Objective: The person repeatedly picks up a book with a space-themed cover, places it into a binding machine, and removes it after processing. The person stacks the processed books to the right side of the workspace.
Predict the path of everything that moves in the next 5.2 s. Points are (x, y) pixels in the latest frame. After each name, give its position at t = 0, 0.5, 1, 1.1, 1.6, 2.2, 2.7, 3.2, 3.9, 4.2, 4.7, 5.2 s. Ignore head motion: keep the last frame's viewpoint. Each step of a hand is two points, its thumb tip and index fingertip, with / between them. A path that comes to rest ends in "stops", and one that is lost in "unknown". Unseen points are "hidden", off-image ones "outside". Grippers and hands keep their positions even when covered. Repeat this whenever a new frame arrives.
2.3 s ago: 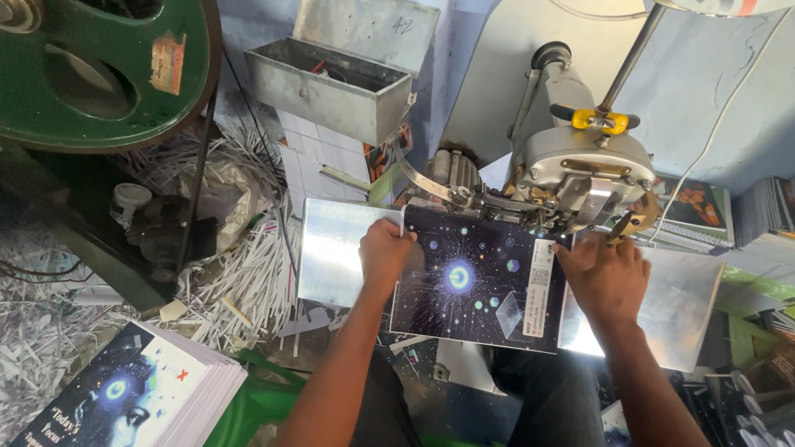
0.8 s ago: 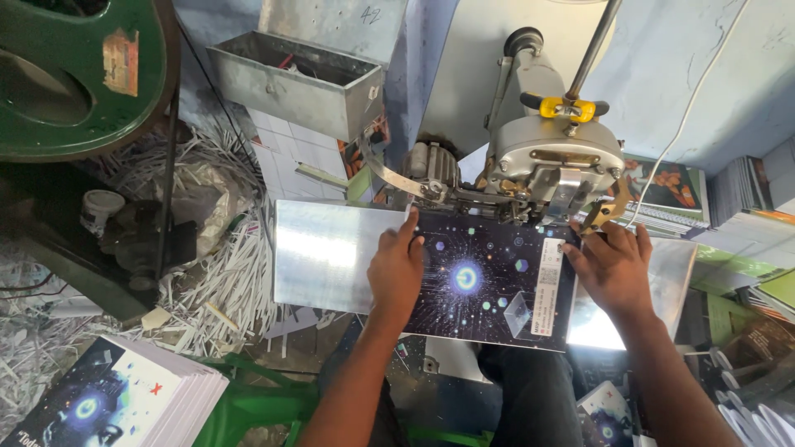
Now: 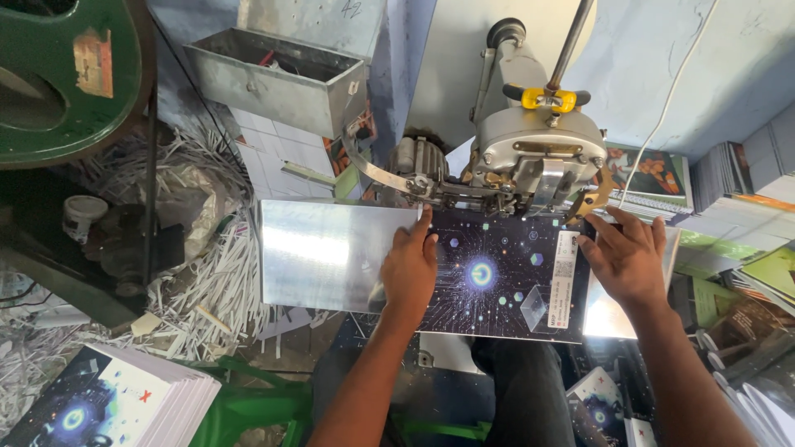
space-themed book with face cover: (501, 274) (501, 275) (518, 274) (528, 275) (556, 276) (577, 283) (576, 282) (578, 284) (626, 279) (676, 270) (781, 266) (691, 278)
left hand: (434, 237)/(429, 210) (435, 237)/(430, 210) (449, 239)/(444, 214) (458, 238)/(452, 210) (486, 249)/(487, 223) (505, 257)/(505, 231) (502, 255)/(504, 229) (503, 258)/(504, 231) (578, 295)/(571, 276) (658, 284)/(653, 282) (738, 249)/(746, 268) (655, 252)/(655, 256)
right hand: (581, 243)/(590, 219) (581, 243)/(590, 218) (580, 229)/(588, 208) (550, 234)/(562, 230) (546, 236)/(550, 211) (555, 243)/(548, 214) (555, 241)/(547, 213) (560, 254)/(563, 244) (640, 255)/(636, 212) (703, 262)/(702, 237) (773, 315)/(779, 272) (727, 336)/(789, 309)

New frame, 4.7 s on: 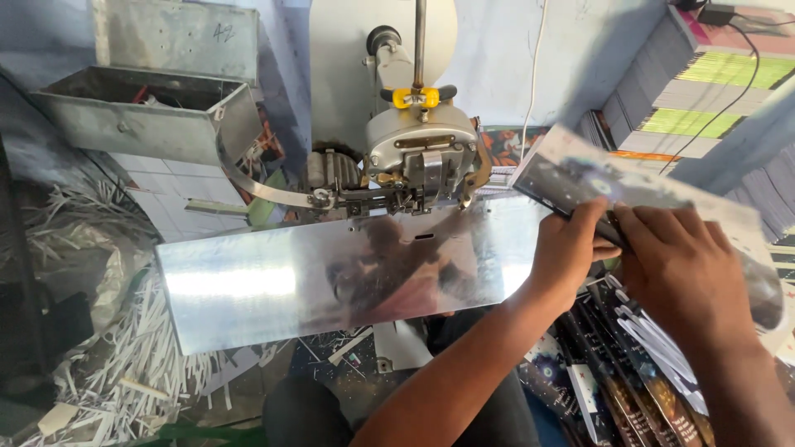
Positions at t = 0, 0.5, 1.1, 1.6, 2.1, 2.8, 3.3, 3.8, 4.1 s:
space-themed book with face cover: (636, 209) (583, 231) (589, 252) (569, 233) (568, 228) (749, 249) outside (769, 295) (722, 309)
left hand: (597, 202)/(610, 216) (542, 217)/(545, 220) (539, 209)/(545, 219) (524, 256)/(526, 263) (520, 249)/(519, 258) (499, 254)/(500, 252) stops
right hand: (629, 254)/(626, 216) (615, 277)/(657, 242) (641, 313)/(627, 310) (610, 291)/(598, 286) (602, 296)/(592, 289) (759, 318)/(757, 310) outside (780, 350)/(769, 349) (729, 371)/(737, 388)

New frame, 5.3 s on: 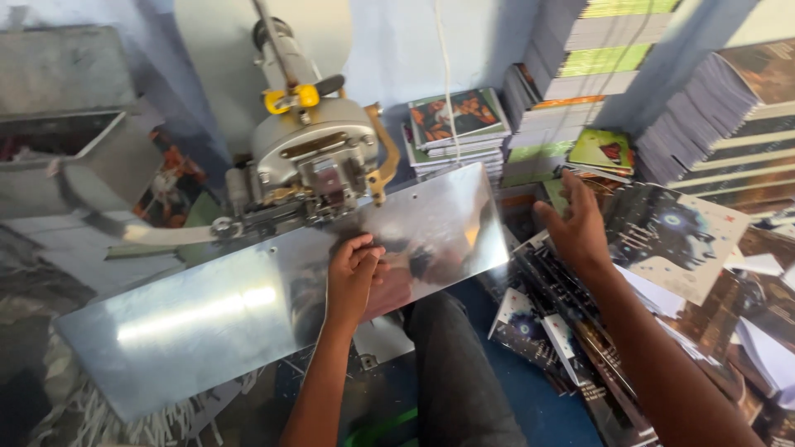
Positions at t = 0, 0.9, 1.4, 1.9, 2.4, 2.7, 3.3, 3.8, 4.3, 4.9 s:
left hand: (373, 251)/(373, 237) (270, 286)/(271, 273) (208, 320)/(193, 303) (110, 401)/(88, 389) outside outside outside outside outside outside
right hand: (540, 206)/(569, 171) (343, 270)/(322, 249) (248, 303)/(206, 288) (175, 341)/(131, 296) (172, 341)/(129, 302) (173, 344)/(128, 305) (177, 340)/(131, 303) (177, 338)/(133, 300) stops

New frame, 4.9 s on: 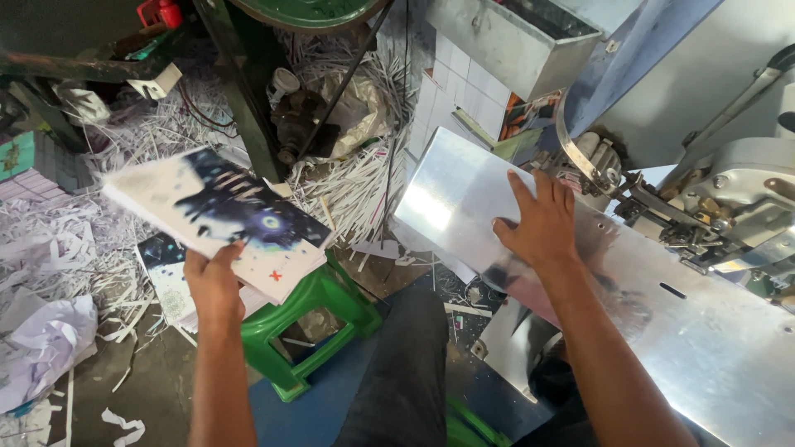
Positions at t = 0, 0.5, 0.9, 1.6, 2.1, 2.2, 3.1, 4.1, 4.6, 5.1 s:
space-themed book with face cover: (217, 220) (334, 206) (376, 201) (434, 199) (450, 201) (444, 198) (411, 165) (462, 185) (486, 202) (507, 217)
left hand: (237, 244)/(224, 226) (307, 225)/(310, 204) (340, 202)/(348, 185) (405, 158)/(422, 125) (364, 153)/(361, 149) (359, 163)/(359, 162) (341, 192)/(341, 173) (400, 122)/(402, 118) (437, 143)/(436, 143) (458, 154)/(462, 124)
right hand: (496, 222)/(512, 173) (493, 221)/(515, 174) (476, 238)/(487, 185) (499, 228)/(494, 214) (508, 230)/(503, 217) (507, 229)/(501, 217) (483, 252)/(478, 230) (535, 190)/(527, 188) (567, 209)/(560, 210) (593, 222)/(583, 228)

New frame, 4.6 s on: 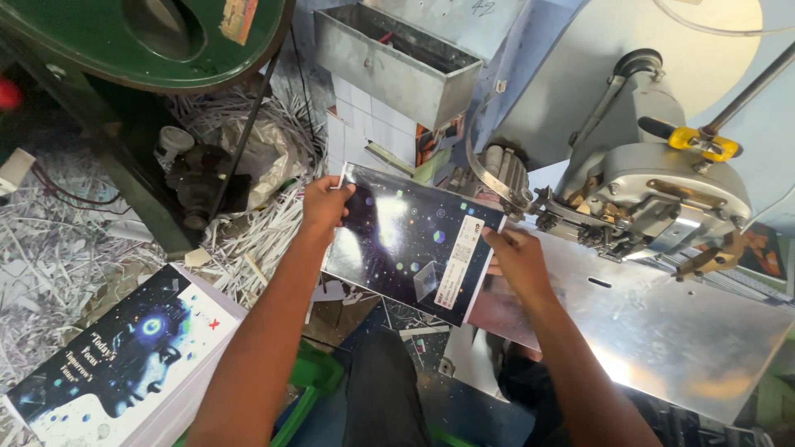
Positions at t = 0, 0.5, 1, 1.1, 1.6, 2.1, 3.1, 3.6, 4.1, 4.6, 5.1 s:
space-themed book with face cover: (410, 242) (429, 255) (471, 271) (471, 272) (475, 272) (474, 274) (517, 290) (531, 291) (536, 291) (542, 294) (564, 303)
left hand: (352, 187)/(351, 186) (374, 196)/(372, 166) (418, 209)/(417, 178) (420, 208)/(420, 178) (420, 212)/(406, 174) (422, 214)/(415, 181) (462, 225)/(457, 196) (475, 229)/(467, 200) (481, 230)/(476, 199) (486, 238)/(479, 202) (512, 246)/(511, 219)
right hand: (486, 232)/(481, 231) (511, 239)/(504, 245) (561, 257)/(554, 262) (563, 261)/(559, 261) (567, 261)/(562, 264) (571, 250)/(563, 260) (620, 267)/(613, 275) (632, 283)/(643, 266) (642, 283)/(652, 262) (646, 287)/(655, 260) (674, 296)/(684, 284)

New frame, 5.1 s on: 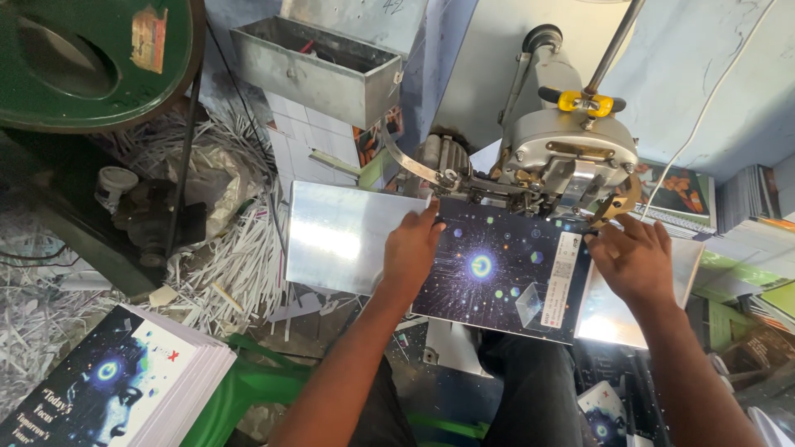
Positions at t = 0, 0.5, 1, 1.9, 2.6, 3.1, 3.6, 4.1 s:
space-themed book with face cover: (499, 269) (521, 272) (531, 275) (570, 283) (585, 284) (592, 285) (642, 291) (734, 289)
left hand: (442, 226)/(436, 201) (464, 228)/(458, 203) (471, 232)/(467, 207) (500, 245)/(499, 221) (515, 248)/(513, 223) (515, 257)/(520, 225) (585, 283)/(587, 285) (728, 280)/(703, 290)
right hand: (594, 244)/(602, 232) (575, 239)/(578, 217) (555, 247)/(565, 216) (553, 250)/(561, 218) (568, 252)/(571, 217) (594, 268)/(593, 219) (650, 270)/(656, 213) (747, 283)/(754, 267)

